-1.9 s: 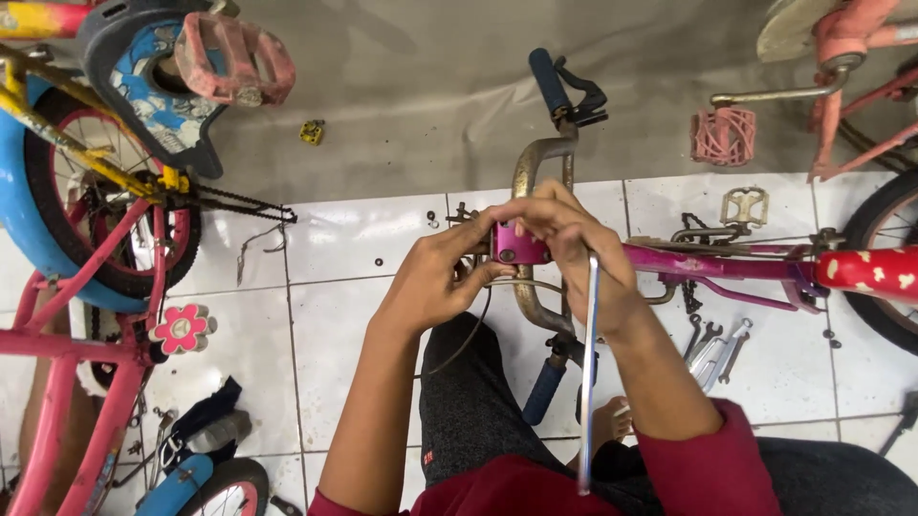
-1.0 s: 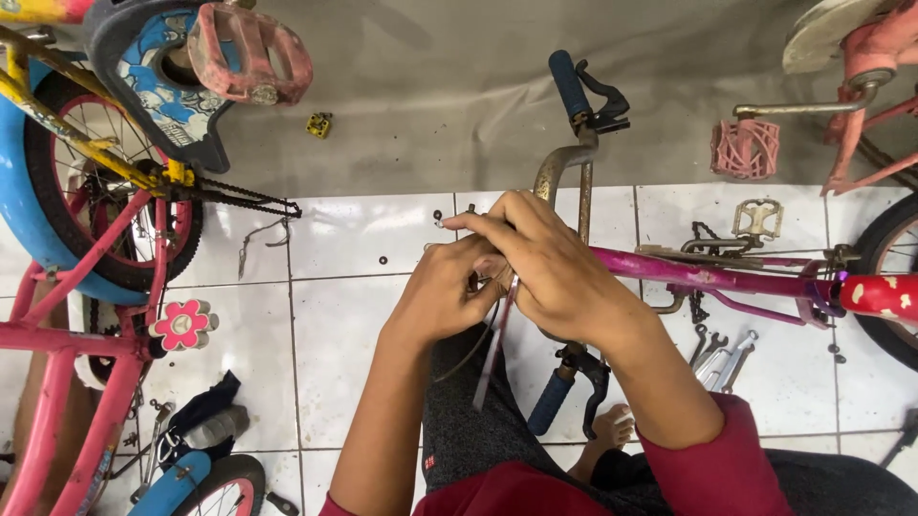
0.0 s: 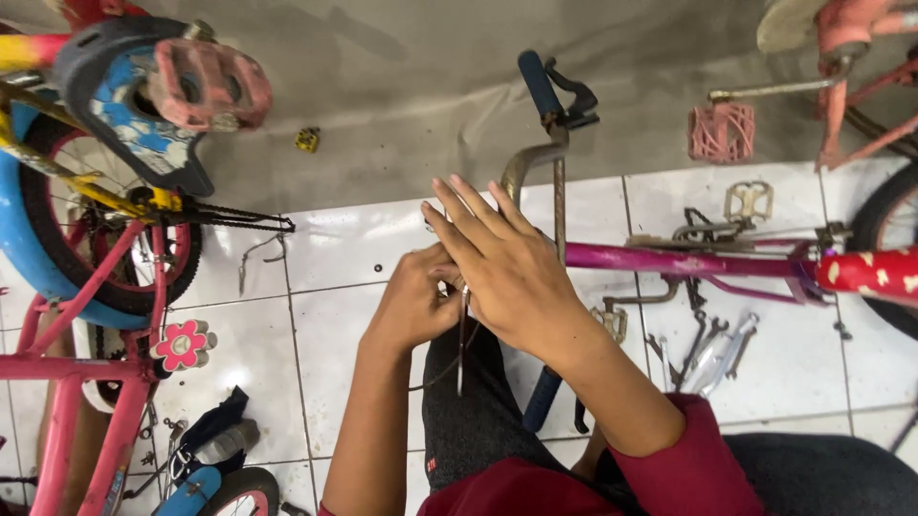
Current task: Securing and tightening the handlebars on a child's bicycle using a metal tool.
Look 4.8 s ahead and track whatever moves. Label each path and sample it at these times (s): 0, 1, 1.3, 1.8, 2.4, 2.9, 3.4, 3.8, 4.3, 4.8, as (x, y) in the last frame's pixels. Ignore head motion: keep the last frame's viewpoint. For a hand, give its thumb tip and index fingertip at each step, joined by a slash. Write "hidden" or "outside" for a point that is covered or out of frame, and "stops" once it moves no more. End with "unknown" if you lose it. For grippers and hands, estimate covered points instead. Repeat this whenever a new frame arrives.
long silver hex key: (463, 337) (657, 290) (649, 229) (667, 291) (506, 250) (502, 245) (504, 252) (504, 257) (509, 243) (499, 242)
magenta child's bicycle with blue-grip handlebars: (552, 249) (509, 255) (506, 254) (509, 256) (505, 273) stops
left hand: (452, 297)/(455, 287) (494, 286)/(488, 223) (491, 284)/(486, 224) (495, 285)/(487, 223) (492, 297)/(484, 235) (493, 296)/(486, 239) (490, 294)/(480, 235) stops
right hand: (463, 276)/(429, 209) (687, 267)/(663, 245) (672, 286)/(692, 282) (735, 254)/(740, 230) (493, 265)/(488, 251) (486, 259)/(496, 249) (479, 257)/(479, 246) (511, 254)/(473, 244) (479, 265)/(486, 250) (486, 265)/(486, 249)

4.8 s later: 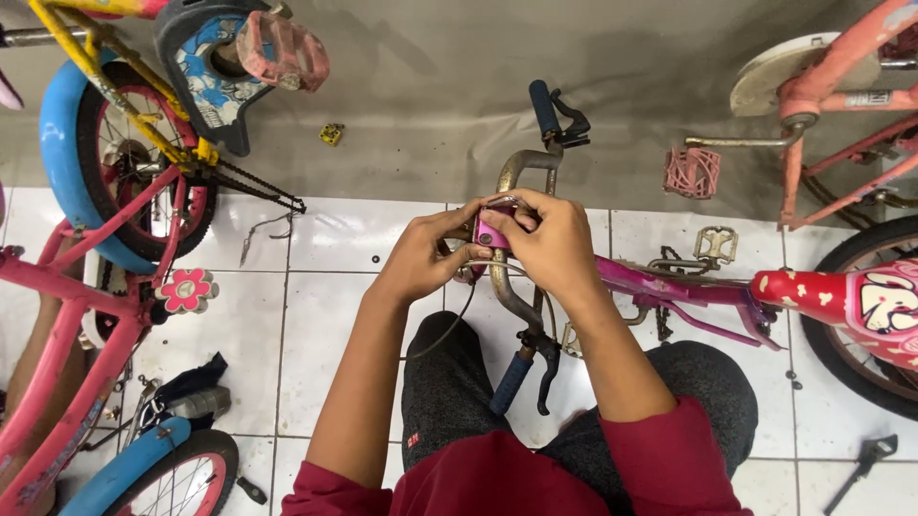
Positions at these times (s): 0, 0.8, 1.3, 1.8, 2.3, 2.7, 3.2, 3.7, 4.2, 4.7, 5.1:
long silver hex key: (502, 202) (497, 203) (543, 217) (540, 219) (545, 218) stops
magenta child's bicycle with blue-grip handlebars: (498, 229) (490, 227) (504, 221) stops
left hand: (485, 255)/(484, 203) (493, 254)/(492, 196) (494, 247)/(491, 195) (489, 211)/(499, 193) (499, 209)/(484, 205) (478, 203)/(492, 204) (480, 203)/(484, 191) (444, 235)/(481, 225) (500, 214)/(496, 196) (488, 195)/(488, 192) (493, 237)/(503, 219)
right hand: (488, 220)/(490, 207) (483, 215)/(496, 211) (523, 222)/(518, 204) (523, 223)/(519, 200) (526, 222)/(522, 200) (524, 220)/(519, 201) (528, 218)/(523, 198) stops

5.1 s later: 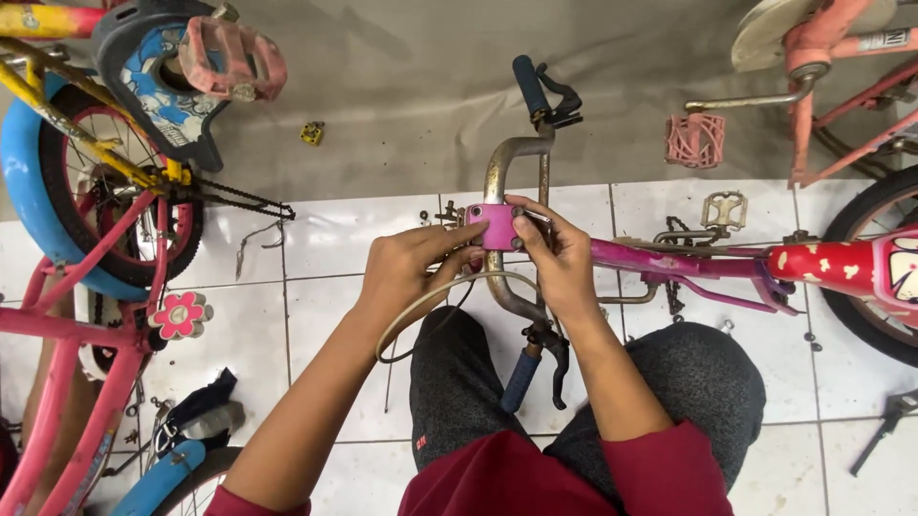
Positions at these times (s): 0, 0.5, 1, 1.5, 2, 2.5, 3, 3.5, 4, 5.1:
left hand: (475, 250)/(484, 229) (486, 235)/(480, 218) (477, 217)/(478, 202) (481, 226)/(491, 193) (471, 216)/(486, 207) (479, 225)/(486, 211) (480, 223)/(483, 212) (491, 219)/(481, 209) (480, 223)/(490, 209) (479, 216)/(484, 206)
right hand: (517, 224)/(512, 203) (517, 224)/(509, 205) (512, 227)/(508, 206) (515, 224)/(508, 202) (515, 224)/(508, 202) (508, 221)/(511, 202) (503, 221)/(507, 205) (508, 217)/(509, 201) (507, 218)/(508, 203) (497, 259)/(509, 202)

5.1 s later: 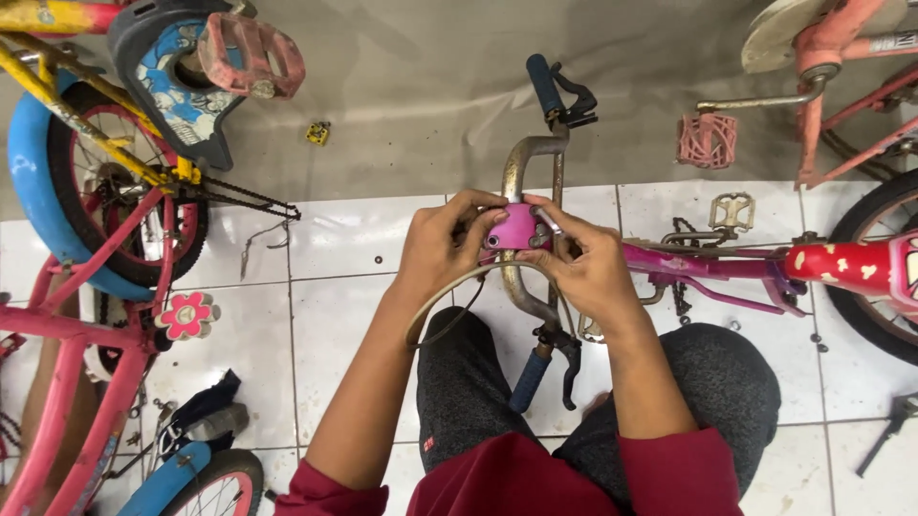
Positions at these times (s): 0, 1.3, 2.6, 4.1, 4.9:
steel stem bolt: hidden hidden hidden (450, 210) (428, 195)
left hand: (497, 213)/(502, 203) (492, 218)/(504, 204) (499, 219)/(497, 208) (431, 191)/(454, 186) (436, 205)/(446, 168)

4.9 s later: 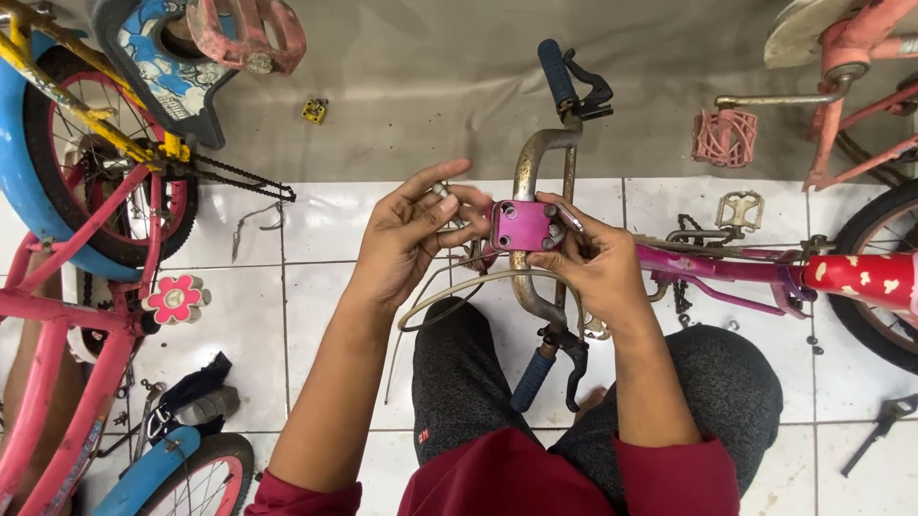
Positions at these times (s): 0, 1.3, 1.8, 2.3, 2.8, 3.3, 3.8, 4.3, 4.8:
steel stem bolt: (453, 224) (491, 204) (500, 216) (509, 230) (519, 243) stops
left hand: (451, 203)/(461, 161) (474, 210)/(501, 175) (501, 240)/(527, 222) (486, 245)/(523, 216) (511, 247)/(519, 207) (452, 214)/(472, 180) (460, 256)/(448, 261) (495, 235)/(490, 220) (515, 232)/(492, 223)

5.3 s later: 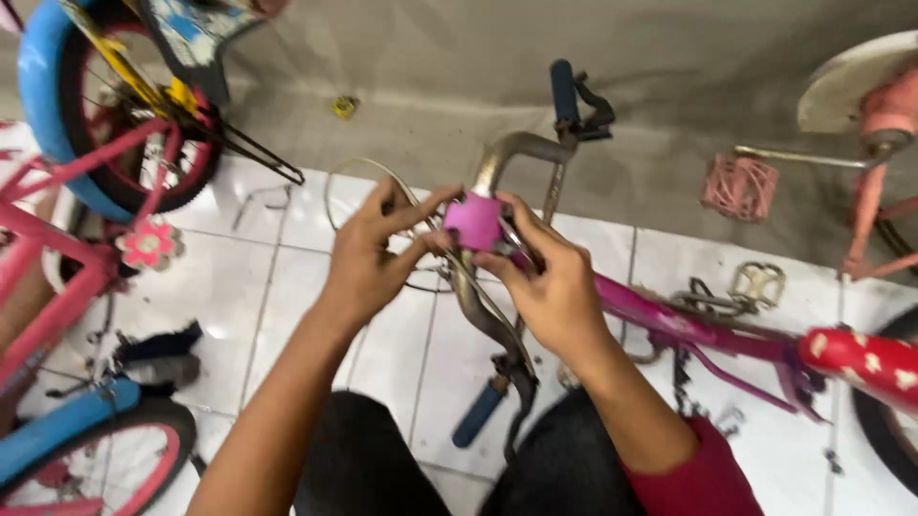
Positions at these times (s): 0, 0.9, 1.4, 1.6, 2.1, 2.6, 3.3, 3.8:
long silver hex key: (509, 234) (515, 260) (524, 256) (531, 265) (520, 256) (521, 259) (503, 258) (477, 229)
magenta child's bicycle with blue-grip handlebars: (475, 222) (484, 235) (490, 234) (493, 235) (487, 238) (488, 237) (476, 230) (470, 226)
left hand: (454, 253)/(450, 206) (452, 247)/(464, 182) (450, 258)/(465, 197) (453, 258)/(463, 194) (411, 213)/(392, 205) (446, 255)/(480, 192) (446, 265)/(477, 200) (447, 260)/(474, 198)
right hand: (475, 275)/(503, 212) (505, 281)/(513, 219) (498, 283)/(511, 218) (501, 278)/(520, 213) (504, 270)/(523, 212) (510, 276)/(524, 233) (472, 264)/(468, 236) (446, 253)/(471, 253)

